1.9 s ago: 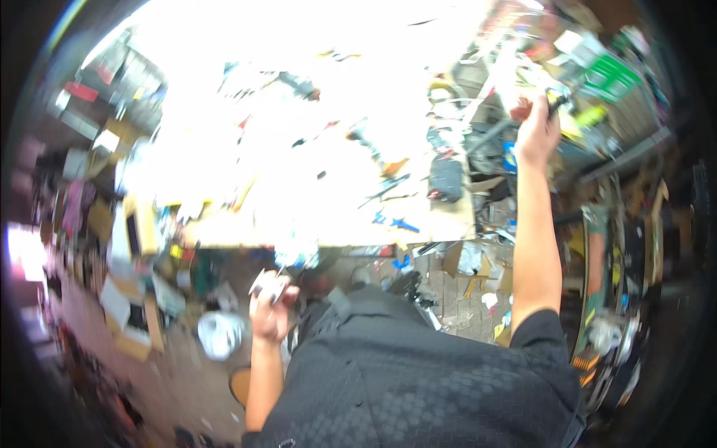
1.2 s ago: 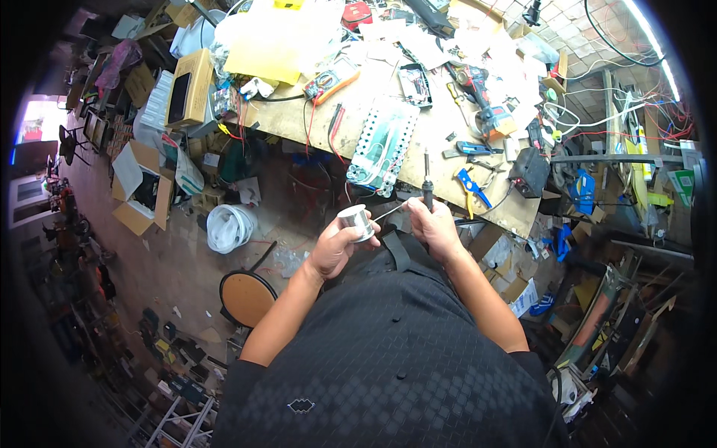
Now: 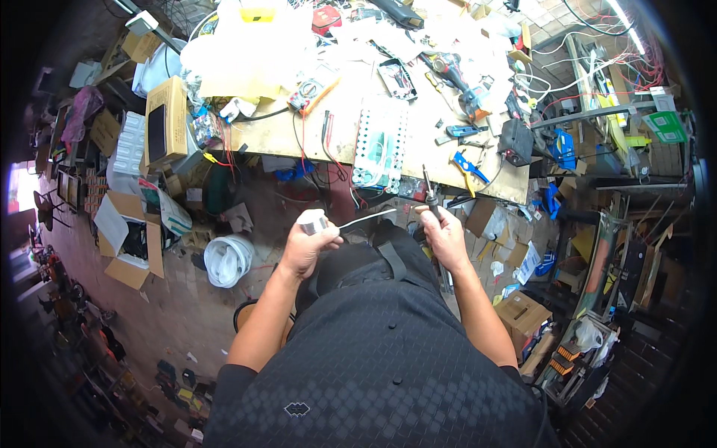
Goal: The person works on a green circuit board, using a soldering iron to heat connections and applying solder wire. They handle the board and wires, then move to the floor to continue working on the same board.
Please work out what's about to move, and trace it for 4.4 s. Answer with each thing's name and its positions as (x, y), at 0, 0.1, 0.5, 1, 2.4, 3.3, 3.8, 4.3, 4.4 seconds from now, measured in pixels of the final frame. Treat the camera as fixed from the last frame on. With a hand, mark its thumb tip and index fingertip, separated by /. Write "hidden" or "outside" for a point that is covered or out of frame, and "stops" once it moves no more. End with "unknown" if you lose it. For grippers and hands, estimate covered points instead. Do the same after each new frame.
spool of solder wire: (315, 225) (305, 228) (351, 232) (369, 213) (338, 235) (318, 240) (321, 239) (328, 229) (330, 228)
black-handled soldering iron: (431, 197) (434, 198) (386, 199) (389, 199) (445, 192) (437, 193) (436, 192) (454, 193) (458, 192)
left hand: (333, 230)/(329, 224) (325, 232)/(322, 226) (368, 240)/(371, 218) (386, 217)/(382, 187) (352, 234)/(349, 225) (335, 233)/(329, 229) (333, 231)/(325, 227) (340, 223)/(334, 217) (344, 222)/(337, 216)
right hand: (425, 214)/(417, 213) (436, 212)/(424, 213) (403, 220)/(395, 196) (412, 223)/(410, 189) (458, 189)/(450, 189) (448, 189)/(440, 189) (448, 187)/(438, 189) (466, 191)/(455, 190) (469, 190)/(459, 189)

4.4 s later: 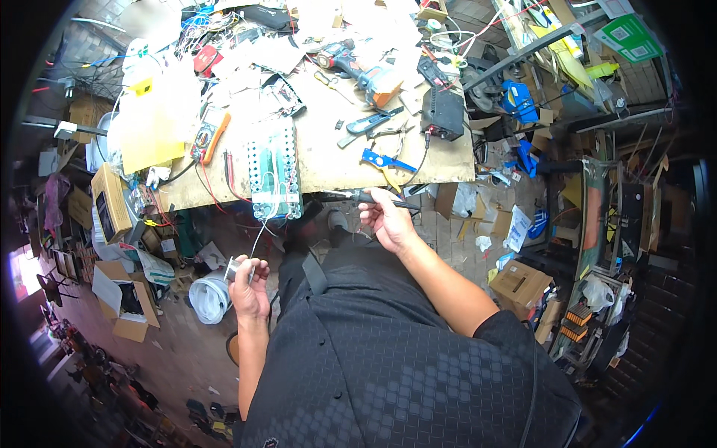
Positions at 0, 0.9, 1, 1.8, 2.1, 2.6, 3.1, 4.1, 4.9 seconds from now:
black-handled soldering iron: (365, 197) (336, 193) (334, 193) (340, 195) (340, 195) (339, 195) (338, 197) stops
right hand: (377, 191)/(367, 193) (356, 182)/(346, 184) (351, 182)/(342, 184) (357, 185)/(348, 186) (357, 185)/(348, 186) (353, 189)/(346, 186) (351, 190)/(343, 189) (347, 190)/(338, 191) (348, 186)/(336, 193)

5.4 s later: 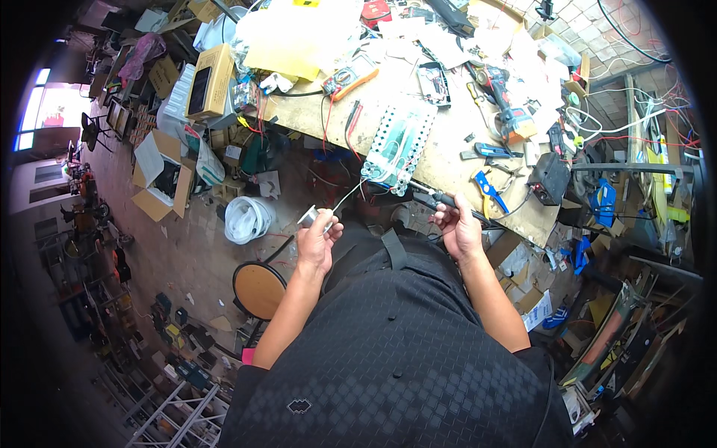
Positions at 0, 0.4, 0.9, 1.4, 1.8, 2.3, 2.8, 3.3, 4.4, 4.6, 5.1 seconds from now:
spool of solder wire: (310, 220) (309, 219) (309, 219) (303, 212) (302, 193) (309, 191) (310, 184) stops
black-handled soldering iron: (443, 198) (441, 197) (439, 196) (430, 200) (411, 200) (403, 193) stops
right hand: (461, 195)/(447, 194) (459, 196)/(446, 193) (455, 196)/(446, 193) (436, 203)/(432, 196) (407, 199)/(409, 194) (398, 191)/(401, 185) (394, 190)/(398, 184) (395, 192)/(400, 185) (397, 191)/(400, 185) (395, 191)/(399, 185) (390, 189)/(393, 185)

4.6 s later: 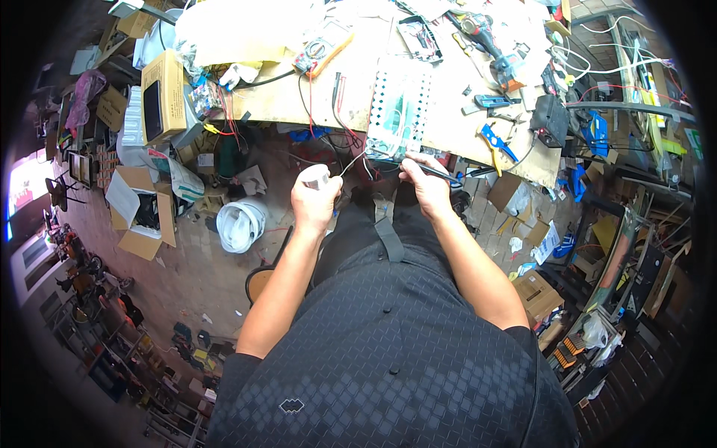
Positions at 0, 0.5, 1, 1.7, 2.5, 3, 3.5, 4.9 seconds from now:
spool of solder wire: (313, 179) (308, 177) (308, 174) (285, 182) (315, 210) (388, 214) (486, 213) (433, 209)
black-handled soldering iron: (412, 164) (412, 163) (410, 167) (434, 172) (472, 187) (489, 203) (492, 207) (438, 192)
left hand: (339, 180)/(327, 172) (333, 177)/(322, 168) (328, 177)/(322, 171) (304, 181)/(299, 175) (330, 204)/(327, 199) (396, 211)/(398, 202) (494, 220)/(495, 206) (454, 220)/(450, 200)
right hand: (406, 164)/(407, 155) (401, 163)/(402, 157) (396, 164)/(395, 159) (441, 172)/(435, 166) (477, 188)/(473, 187) (496, 207)/(487, 198) (494, 219)/(492, 205) (476, 281)/(471, 284)

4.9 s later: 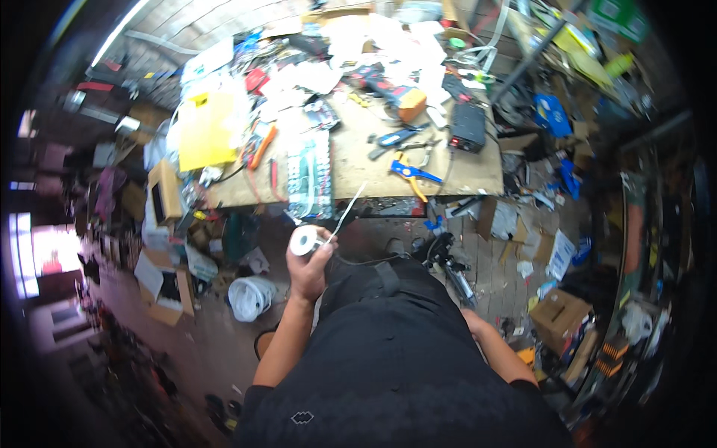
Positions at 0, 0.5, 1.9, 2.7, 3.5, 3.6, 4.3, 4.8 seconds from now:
spool of solder wire: (305, 241) (316, 236) (308, 221) (326, 213) (318, 213) (319, 215) (322, 219) (323, 221)
white and gold cigarette pack: hidden hidden (436, 370) (381, 235) (371, 232) (370, 233) (366, 244) (504, 284)
blue lighter: hidden hidden hidden (377, 234) (391, 283) (375, 278) (405, 264) (403, 266)
left hand: (327, 246)/(322, 232) (339, 242)/(334, 228) (325, 236)/(326, 224) (348, 227)/(344, 210) (342, 222)/(334, 208) (342, 223)/(334, 208) (339, 226)/(337, 212) (342, 230)/(340, 214)
right hand: (448, 313)/(444, 317) (454, 304)/(449, 303) (416, 377)/(426, 362) (355, 251)/(385, 236) (376, 270)/(387, 267) (369, 270)/(377, 262) (391, 272)/(388, 262) (466, 299)/(455, 305)

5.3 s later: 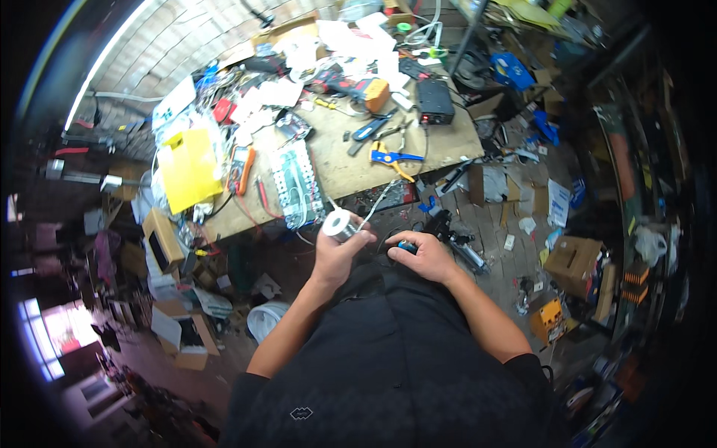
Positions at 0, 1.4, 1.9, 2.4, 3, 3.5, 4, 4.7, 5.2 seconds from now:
spool of solder wire: (339, 226) (352, 238) (353, 239) (351, 242) (348, 242) (344, 242) (314, 260) (301, 264) (288, 267)
black-handled soldering iron: (339, 213) (340, 221) (340, 223) (339, 228) (335, 233) (354, 219) (394, 217) (375, 190) (384, 187)
blue lighter: (407, 246) (391, 246) (392, 246) (390, 249) (389, 249) (398, 239) (404, 222) (387, 207) (395, 218)
left hand: (365, 235)/(359, 221) (376, 242)/(366, 229) (376, 244)/(367, 231) (376, 246)/(367, 235) (372, 243)/(363, 234) (367, 241)/(356, 232) (323, 258)/(323, 246) (317, 267)/(311, 253) (295, 264)/(297, 265)
right hand: (393, 252)/(393, 247) (380, 258)/(385, 258) (384, 258)/(385, 257) (383, 260)/(388, 259) (386, 261)/(385, 257) (395, 247)/(399, 247) (402, 234)/(397, 230) (363, 209)/(370, 216) (374, 215)/(377, 222)

